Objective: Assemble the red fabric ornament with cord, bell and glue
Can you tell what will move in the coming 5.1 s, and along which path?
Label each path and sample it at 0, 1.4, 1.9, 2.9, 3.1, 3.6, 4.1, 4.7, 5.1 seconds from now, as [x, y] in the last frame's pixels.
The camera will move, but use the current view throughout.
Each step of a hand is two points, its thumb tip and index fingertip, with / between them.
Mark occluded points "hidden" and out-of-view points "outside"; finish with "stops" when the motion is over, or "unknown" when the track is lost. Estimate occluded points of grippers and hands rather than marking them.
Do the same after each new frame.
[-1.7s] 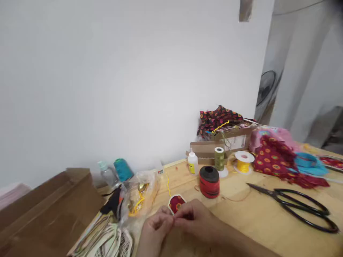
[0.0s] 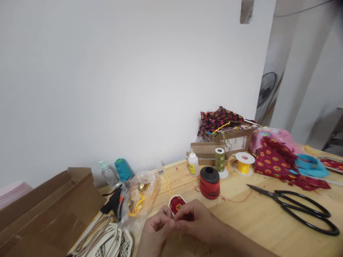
small gold bell: hidden hidden hidden hidden hidden [166, 218] [164, 210] [160, 209] [167, 209]
thin red cord: hidden [173, 223] [173, 222] [173, 221] [173, 220] [174, 217] stops
left hand: [174, 221]/[172, 229] [171, 213]/[176, 223] [170, 215]/[171, 227] [169, 212]/[169, 224] [169, 213]/[169, 224] [164, 210]/[166, 195] [167, 211]/[167, 197] [161, 203]/[166, 197] [167, 209]/[169, 201]
right hand: [173, 226]/[170, 229] [174, 228]/[169, 229] [175, 227]/[170, 228] [176, 225]/[169, 226] [176, 222]/[169, 224] [178, 219]/[174, 224] stops

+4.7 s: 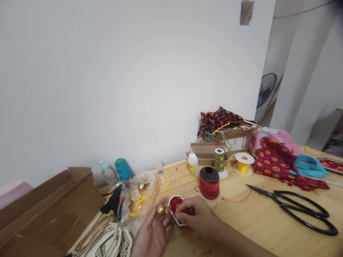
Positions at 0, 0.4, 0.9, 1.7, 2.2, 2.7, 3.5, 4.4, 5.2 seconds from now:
small gold bell: [160, 209] [167, 208] [160, 211] [162, 211] [164, 212] [166, 212] [170, 213] stops
left hand: [161, 203]/[166, 197] [167, 208]/[168, 200] [159, 202]/[168, 206] [161, 204]/[169, 205] [163, 203]/[170, 205] [164, 204]/[170, 205] [168, 207]/[173, 209] [175, 211]/[175, 206] [177, 214]/[174, 200]
right hand: [176, 217]/[174, 223] [176, 217]/[174, 223] [176, 217]/[174, 224] [177, 217]/[175, 223] [177, 215]/[174, 221] [182, 214]/[179, 220] [180, 215]/[177, 221] [180, 215]/[175, 219] [178, 224]/[179, 222]

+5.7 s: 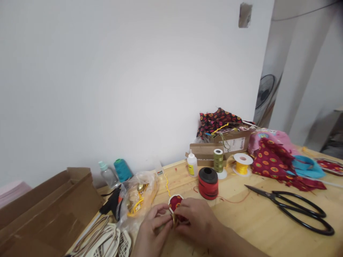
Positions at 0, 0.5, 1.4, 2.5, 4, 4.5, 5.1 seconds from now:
small gold bell: [173, 218] [174, 225] [174, 226] [176, 218] [177, 225] [176, 227] [177, 230]
left hand: [173, 219]/[177, 219] [169, 230]/[177, 242] [174, 229]/[177, 243] [172, 225]/[172, 232] [174, 232]/[177, 233] [172, 238]/[176, 240] [177, 244]/[177, 245]
right hand: [178, 228]/[179, 221] [176, 232]/[176, 225] [176, 232]/[175, 226] [182, 225]/[180, 215] [178, 236]/[179, 225] [178, 239]/[179, 227] [178, 241]/[180, 230]

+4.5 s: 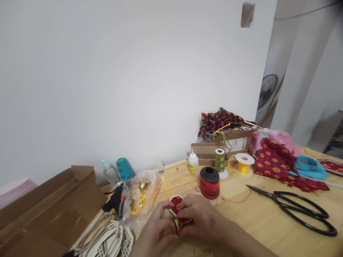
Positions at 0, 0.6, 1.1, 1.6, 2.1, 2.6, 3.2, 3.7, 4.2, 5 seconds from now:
small gold bell: [177, 225] [179, 228] [179, 230] [179, 225] [180, 221] [189, 228] stops
thin red cord: hidden hidden hidden hidden [174, 224] [170, 225] [175, 230] [180, 234] [178, 224] [176, 216]
left hand: [174, 236]/[177, 237] [178, 242]/[178, 243] [180, 245]/[179, 245] [176, 230]/[173, 233] [171, 222]/[167, 226] [167, 216]/[163, 222] [177, 234]/[173, 236] [179, 229]/[181, 230] [178, 223]/[182, 230] [176, 220]/[182, 224]
right hand: [180, 237]/[180, 226] [180, 239]/[181, 228] [180, 242]/[182, 230] [183, 235]/[183, 225] [183, 230]/[184, 222] [185, 211]/[179, 209] [175, 245]/[174, 243] [179, 255]/[180, 253] [177, 231]/[177, 236] [178, 213]/[181, 221]

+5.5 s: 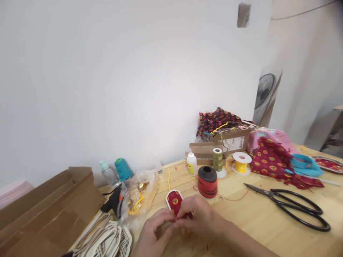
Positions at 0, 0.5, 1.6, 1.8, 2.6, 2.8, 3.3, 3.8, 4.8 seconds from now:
left hand: [176, 224]/[181, 222] [175, 228]/[182, 214] [177, 225]/[179, 227] [176, 224]/[177, 225] [176, 221]/[175, 226] [174, 218]/[173, 230] [171, 215]/[170, 232] [170, 214]/[169, 236] [172, 214]/[171, 228]

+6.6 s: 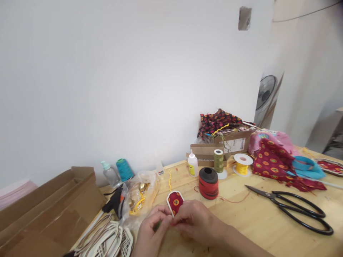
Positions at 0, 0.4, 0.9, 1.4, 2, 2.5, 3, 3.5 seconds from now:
left hand: [171, 215]/[170, 229] [171, 214]/[171, 228] [172, 216]/[172, 229] [171, 214]/[170, 227] [134, 202]/[130, 189] [152, 204]/[153, 199] [136, 201]/[138, 195] [144, 210]/[150, 210]

